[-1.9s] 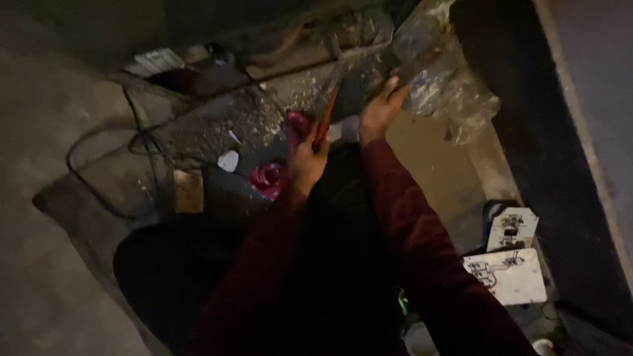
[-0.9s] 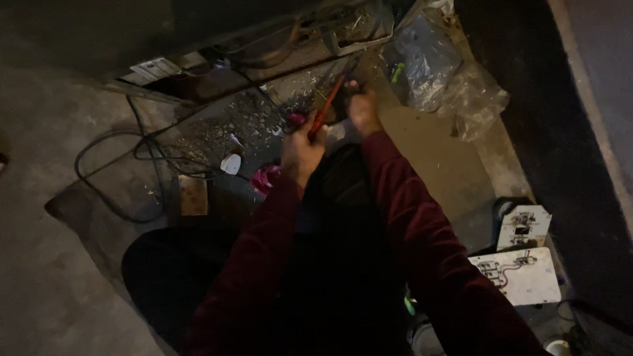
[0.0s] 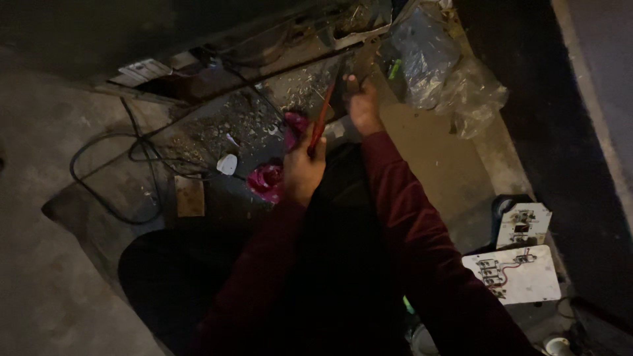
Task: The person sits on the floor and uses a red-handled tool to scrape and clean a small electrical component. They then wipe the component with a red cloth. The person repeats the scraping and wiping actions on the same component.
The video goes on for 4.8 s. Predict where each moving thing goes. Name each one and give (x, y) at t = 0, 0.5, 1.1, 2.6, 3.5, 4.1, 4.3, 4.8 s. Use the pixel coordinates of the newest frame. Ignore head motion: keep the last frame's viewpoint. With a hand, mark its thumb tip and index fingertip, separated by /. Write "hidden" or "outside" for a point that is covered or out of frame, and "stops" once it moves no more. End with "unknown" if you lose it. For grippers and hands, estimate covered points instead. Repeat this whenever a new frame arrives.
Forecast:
red-handled screwdriver: (324, 111) (333, 84) (338, 88) (339, 101) (338, 97) (331, 103) (330, 105) (314, 130)
flat rusty metal blade: (363, 62) (362, 63) (365, 62) (357, 67) (353, 58) (348, 66) (348, 65) (364, 92)
left hand: (323, 140)/(313, 123) (330, 100)/(326, 89) (341, 93)/(340, 91) (339, 110)/(333, 107) (338, 101)/(341, 115) (333, 123)/(324, 126) (333, 134)/(323, 135) (321, 157)/(307, 152)
right hand: (347, 81)/(345, 82) (354, 73)/(348, 81) (360, 75)/(357, 70) (347, 85)/(335, 92) (350, 70)/(341, 78) (328, 100)/(332, 106) (342, 86)/(339, 95) (359, 105)/(355, 101)

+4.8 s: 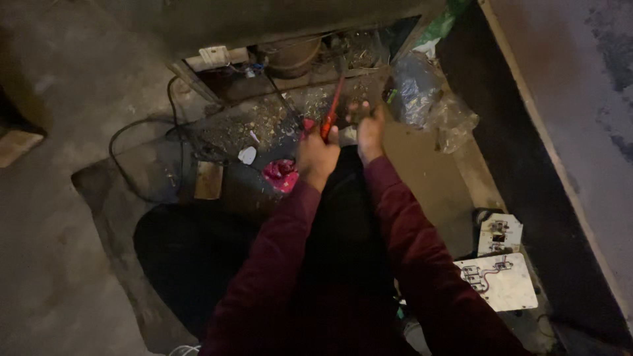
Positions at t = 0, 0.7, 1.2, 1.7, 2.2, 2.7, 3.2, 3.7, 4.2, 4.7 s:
red-handled screwdriver: (333, 107) (303, 108) (303, 107) (307, 98) (305, 97) (305, 94) (306, 92) (306, 94) (309, 103) (324, 112)
flat rusty metal blade: (370, 94) (335, 43) (339, 43) (342, 40) (340, 39) (339, 39) (339, 32) (341, 36) (341, 53) (359, 93)
left hand: (336, 127)/(323, 128) (307, 135)/(297, 138) (309, 130)/(298, 132) (311, 126)/(303, 133) (309, 123)/(299, 128) (310, 121)/(300, 132) (310, 121)/(299, 126) (310, 120)/(299, 123) (310, 129)/(299, 133) (326, 131)/(316, 133)
right hand: (365, 103)/(362, 101) (355, 48)/(347, 57) (345, 39)/(334, 53) (347, 41)/(345, 37) (346, 44)/(337, 40) (344, 45)/(333, 49) (346, 40)/(336, 40) (346, 45)/(339, 38) (346, 64)/(345, 61) (361, 100)/(353, 108)

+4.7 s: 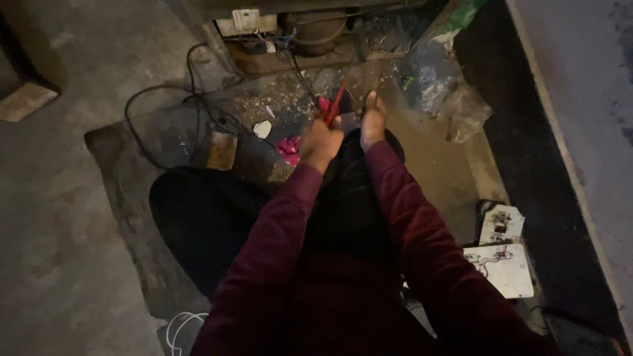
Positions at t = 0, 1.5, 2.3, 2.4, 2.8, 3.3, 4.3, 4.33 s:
red-handled screwdriver: (337, 99) (355, 72) (355, 69) (354, 69) (354, 76) (345, 71) (375, 97) (374, 92)
flat rusty metal blade: (372, 84) (395, 20) (401, 28) (401, 23) (399, 27) (409, 60) (406, 86) (409, 82)
left hand: (338, 118)/(327, 120) (355, 94)/(340, 101) (350, 95)/(336, 95) (350, 97)/(337, 96) (350, 101)/(336, 101) (342, 103)/(328, 108) (378, 112)/(362, 112) (377, 108)/(362, 109)
right hand: (373, 91)/(364, 99) (401, 25)/(398, 30) (424, 20)/(416, 34) (425, 20)/(417, 36) (423, 20)/(416, 31) (426, 72)/(413, 77) (406, 90)/(391, 98) (409, 85)/(396, 92)

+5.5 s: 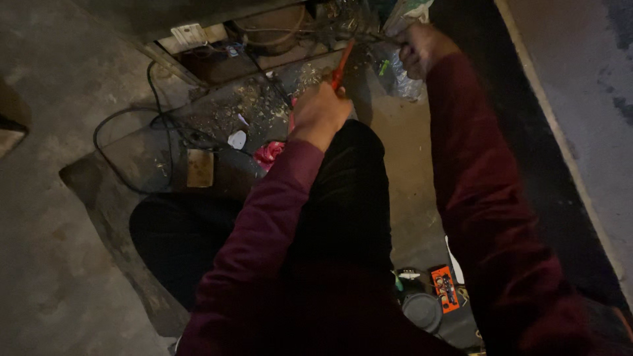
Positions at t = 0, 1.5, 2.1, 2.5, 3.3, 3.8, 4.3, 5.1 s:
red-handled screwdriver: (340, 69) (335, 89) (352, 107) (411, 75) (409, 33) (406, 40) (414, 47) (373, 122)
flat rusty metal blade: (384, 39) (393, 84) (388, 98) (385, 108) stops
dark cylindrical component on thin tubing: (362, 37) (356, 52) (356, 52) (356, 52) (360, 56) (362, 52) (361, 52) (346, 48)
left hand: (343, 91)/(334, 95) (331, 119)/(322, 95) (358, 116)/(349, 90) (334, 62)/(332, 51) (314, 66)/(316, 53) (315, 64)/(317, 47) (316, 64)/(317, 42) (333, 130)/(344, 104)
right hand: (404, 35)/(397, 42) (387, 93)/(385, 94) (365, 110)/(364, 85) (393, 69)/(399, 61) (392, 38)/(393, 36) (390, 39)/(393, 38) (398, 43)/(406, 58) (382, 132)/(389, 124)

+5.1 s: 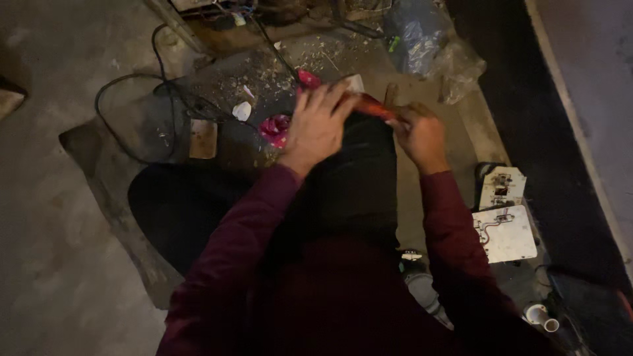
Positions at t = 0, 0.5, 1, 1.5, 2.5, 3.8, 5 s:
red-handled screwdriver: (381, 112) (333, 92) (322, 86) (334, 87) (329, 83) (329, 78) (290, 106)
flat rusty metal blade: (391, 96) (377, 68) (365, 44) (391, 100) (386, 32) (379, 52) (388, 83)
red patterned cloth: (280, 127) (280, 127) (280, 127) (280, 127) (280, 127) (280, 127) (306, 105)
left hand: (339, 118)/(352, 92) (333, 118)/(324, 110) (324, 115)/(313, 110) (330, 116)/(324, 109) (331, 105)/(323, 103) (328, 102)/(319, 99) (299, 119)/(293, 119)
right hand: (389, 122)/(396, 114) (344, 93)/(365, 57) (348, 69)/(368, 22) (385, 113)/(388, 108) (383, 52)/(405, 28) (374, 62)/(387, 51) (325, 113)/(324, 107)

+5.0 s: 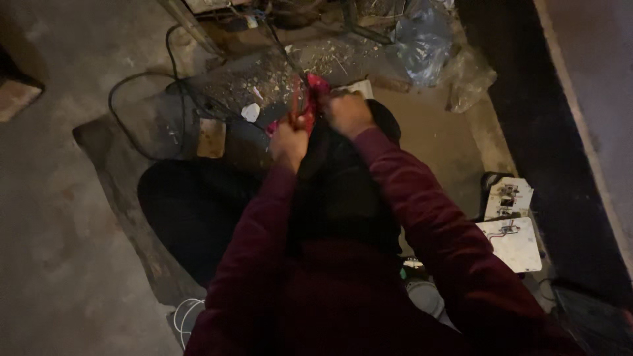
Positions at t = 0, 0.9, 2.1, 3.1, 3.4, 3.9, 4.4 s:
red patterned cloth: (312, 102) (376, 26) (360, 34) (372, 49) (367, 44) (372, 52) (373, 24)
dark cylindrical component on thin tubing: (373, 36) hidden (353, 29) (354, 42) (355, 37) (349, 41) (354, 43)
left hand: (303, 116)/(297, 117) (300, 102)/(294, 84) (320, 49)/(324, 40) (335, 44)/(324, 41) (325, 55)/(325, 44) (326, 56)/(326, 46) (325, 52)/(329, 38)
right hand: (329, 112)/(328, 106) (381, 48)/(387, 25) (366, 58)/(367, 45) (347, 60)/(349, 42) (357, 62)/(353, 40) (376, 73)/(371, 53) (376, 52)/(376, 32)

